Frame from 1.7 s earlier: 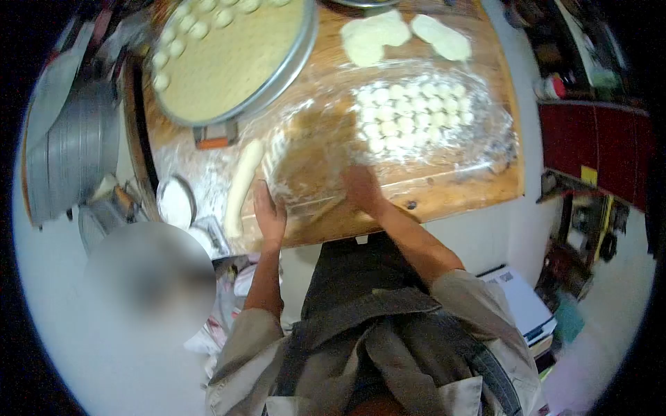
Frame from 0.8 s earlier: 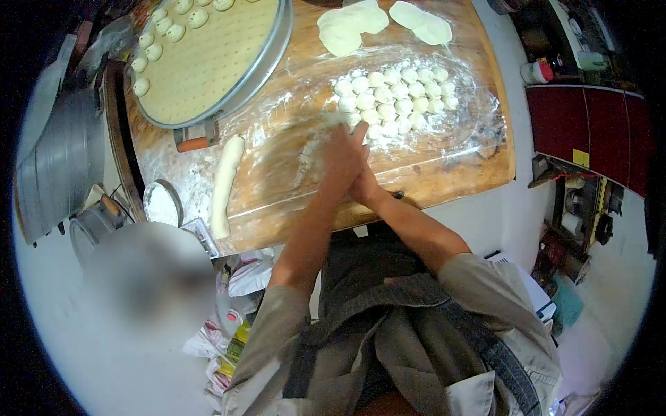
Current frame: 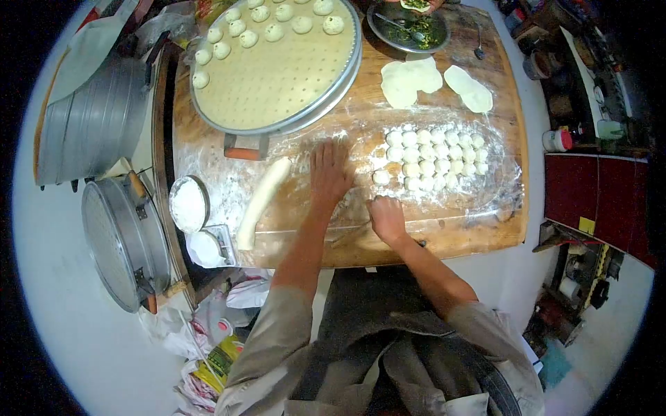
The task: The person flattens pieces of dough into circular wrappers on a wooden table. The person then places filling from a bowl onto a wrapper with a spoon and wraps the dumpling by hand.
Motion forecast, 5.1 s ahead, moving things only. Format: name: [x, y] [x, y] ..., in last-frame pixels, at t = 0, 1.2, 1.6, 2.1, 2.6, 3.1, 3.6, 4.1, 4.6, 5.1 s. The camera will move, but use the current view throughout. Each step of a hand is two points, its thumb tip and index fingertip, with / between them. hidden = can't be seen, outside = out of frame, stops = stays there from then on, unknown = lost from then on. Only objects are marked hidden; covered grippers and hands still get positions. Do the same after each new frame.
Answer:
wooden rolling pin: [368, 220] [343, 224] [347, 215] [346, 195] [346, 199] [348, 211] [350, 221] [361, 220] [354, 223] [347, 218]
small dough piece: hidden [336, 205] [344, 199] [338, 196] [333, 191] [475, 97] [475, 97] hidden hidden hidden
small dough piece: [380, 163] [380, 163] [380, 163] [380, 163] [380, 163] [380, 163] [345, 189] [344, 199] [342, 208] [341, 198]
left hand: [349, 167]/[343, 145] [331, 199]/[335, 190] [334, 202]/[336, 195] [331, 194]/[330, 184] [319, 192]/[317, 179] [377, 156]/[363, 136] [350, 192]/[344, 173] [344, 185]/[340, 172] [339, 203]/[336, 193] [335, 198]/[336, 192]
right hand: [371, 207]/[370, 203] [355, 175]/[356, 172] [360, 191]/[360, 189] [357, 174]/[356, 172] [359, 175]/[359, 172] [368, 208]/[365, 197] [365, 209]/[362, 201] [370, 209]/[370, 208] [367, 206]/[369, 205] [357, 185]/[357, 182]

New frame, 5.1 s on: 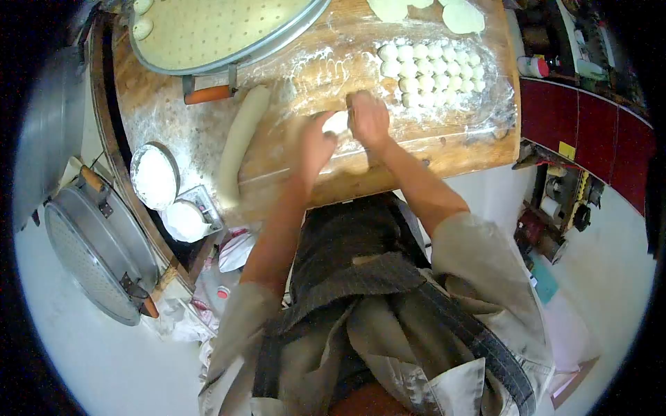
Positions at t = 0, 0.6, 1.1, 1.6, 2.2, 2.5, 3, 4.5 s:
wooden rolling pin: [349, 146] [342, 122] [345, 140] [350, 154] [357, 151] [361, 149] [367, 146] [340, 115]
small dough piece: [336, 124] [333, 117] [319, 126] [360, 98] [459, 23] stops
small dough piece: [390, 69] [390, 69] [390, 69] [390, 69] [383, 75] [371, 93] [353, 123] [334, 123]
left hand: [330, 126]/[330, 119] [330, 112]/[329, 107] [308, 116]/[304, 108] [360, 98]/[355, 87] [384, 83]/[382, 66] [346, 104]/[335, 86] [340, 111]/[334, 101] [336, 106]/[334, 97]
right hand: [354, 107]/[353, 105] [349, 95]/[348, 90] [357, 114]/[356, 113] [360, 132]/[355, 123] [360, 135]/[357, 121] [363, 130]/[359, 120] [372, 118]/[374, 119] [346, 85]/[346, 83]

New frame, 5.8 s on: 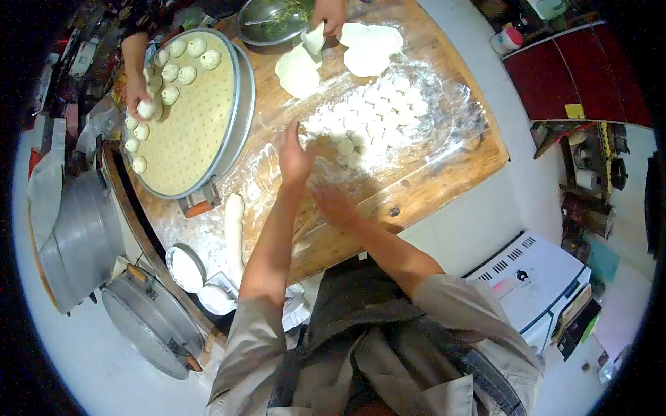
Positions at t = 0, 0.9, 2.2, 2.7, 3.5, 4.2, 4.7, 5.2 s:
wooden rolling pin: hidden [320, 215] [288, 204] [302, 218] [302, 225] [318, 223] [329, 222] [304, 191]
small dough piece: [306, 130] hidden [293, 191] [290, 205] [286, 206] [334, 57] stops
left hand: [309, 138]/[295, 122] [294, 167]/[281, 152] [282, 194]/[281, 188] [270, 199]/[270, 195] [276, 201]/[273, 191] [323, 176]/[311, 157] [299, 158]/[284, 141] [305, 196]/[301, 185]
right hand: [320, 205]/[316, 196] [318, 201]/[318, 198] [287, 178]/[287, 177] [303, 193]/[300, 189] [301, 194]/[300, 193] [329, 206]/[323, 198] [332, 203]/[330, 201] [301, 172]/[302, 172]

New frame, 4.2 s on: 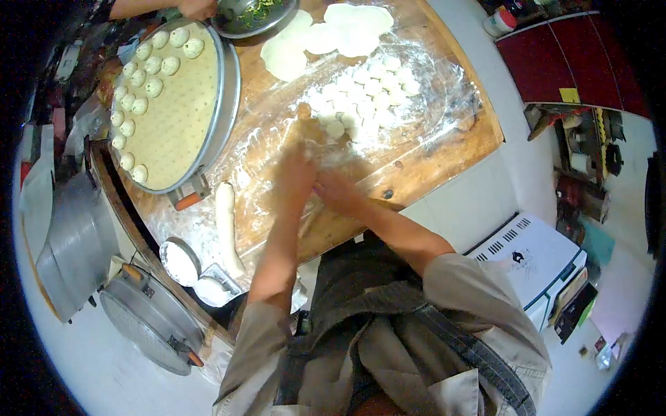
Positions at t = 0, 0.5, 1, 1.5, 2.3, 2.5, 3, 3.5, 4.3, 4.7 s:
wooden rolling pin: [310, 208] [321, 206] [294, 176] [309, 210] [293, 185] [304, 193] [291, 184] [305, 193] [326, 208] [323, 199]
small dough piece: hidden hidden [292, 192] [284, 201] [279, 180] [278, 193] [267, 194] [340, 41] stops
small dough piece: hidden hidden hidden [335, 129] [335, 129] [335, 129] [335, 129] [335, 128] [318, 163] [311, 179]
left hand: [314, 160]/[301, 141] [288, 142]/[272, 126] [296, 181]/[291, 169] [286, 188]/[285, 181] [286, 175]/[285, 169] [278, 191]/[278, 184] [269, 191]/[266, 182] [335, 135]/[327, 117] [299, 150]/[284, 130] [303, 180]/[299, 176]
right hand: [321, 190]/[314, 183] [324, 187]/[321, 185] [291, 156]/[292, 157] [310, 177]/[309, 175] [292, 154]/[291, 152] [307, 169]/[306, 167] [292, 156]/[291, 153] [315, 183]/[311, 171] [329, 183]/[322, 175] [317, 170]/[316, 166]

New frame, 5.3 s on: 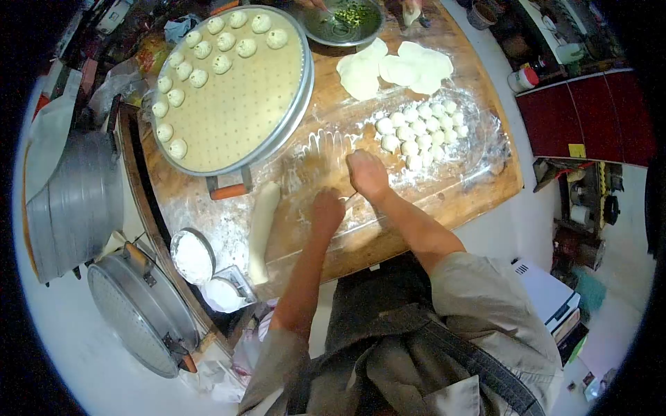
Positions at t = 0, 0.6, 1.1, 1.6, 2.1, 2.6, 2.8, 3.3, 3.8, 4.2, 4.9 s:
wooden rolling pin: [351, 196] [359, 221] [353, 215] [343, 201] [368, 209] [369, 223] [369, 223] [371, 215] [355, 210] [357, 212] [357, 221]
small dough piece: [341, 208] [338, 207] [330, 208] [323, 202] [412, 83] [412, 83] [412, 83] hidden hidden hidden hidden
small dough piece: [390, 142] [390, 142] [390, 142] [390, 142] [395, 142] [339, 189] [345, 193] [361, 203] [340, 210] [347, 201] [336, 205]
left hand: [341, 199]/[336, 192] [332, 200]/[331, 193] [329, 201]/[328, 195] [322, 203]/[317, 194] [388, 155]/[389, 134] [348, 193]/[339, 181] [352, 179]/[341, 158] [354, 199]/[350, 192] [340, 208]/[334, 199] [344, 204]/[344, 194] [322, 194]/[324, 192]
right hand: [353, 168]/[352, 163] [365, 196]/[365, 194] [355, 178]/[355, 177] [345, 173]/[346, 170] [368, 202]/[365, 196] [372, 200]/[369, 189] [370, 199]/[367, 189] [376, 192]/[374, 188] [360, 180]/[360, 178] [358, 183]/[358, 181] [360, 186]/[360, 184]

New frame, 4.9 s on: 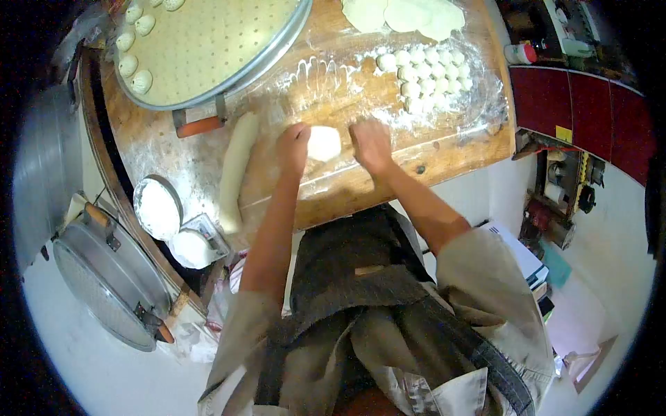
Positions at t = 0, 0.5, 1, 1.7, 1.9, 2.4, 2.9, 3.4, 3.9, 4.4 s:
wooden rolling pin: [349, 162] [344, 159] [341, 144] [356, 165] [356, 165] [360, 156] [345, 131] [347, 168] [346, 167] [329, 144]
small dough piece: [323, 142] [315, 146] [311, 137] [364, 16] [364, 16] [364, 16] hidden hidden hidden hidden
small dough piece: [387, 62] [387, 62] [387, 62] [388, 64] [352, 100] [344, 118] [335, 135] [322, 151] [325, 148] [311, 140]
left hand: [309, 130]/[311, 127] [298, 140]/[297, 134] [299, 144]/[295, 137] [391, 74]/[392, 55] [356, 108]/[355, 90] [350, 90]/[343, 66] [334, 138]/[332, 126] [314, 142]/[315, 140] [310, 142]/[311, 137] [305, 147]/[299, 134]
right hand: [353, 123]/[353, 121] [356, 134]/[355, 131] [345, 115]/[346, 115] [355, 144]/[353, 137] [357, 146]/[353, 138] [361, 139]/[357, 126] [350, 116]/[351, 118] [355, 135]/[356, 134] [352, 136]/[352, 134] [339, 108]/[338, 105]

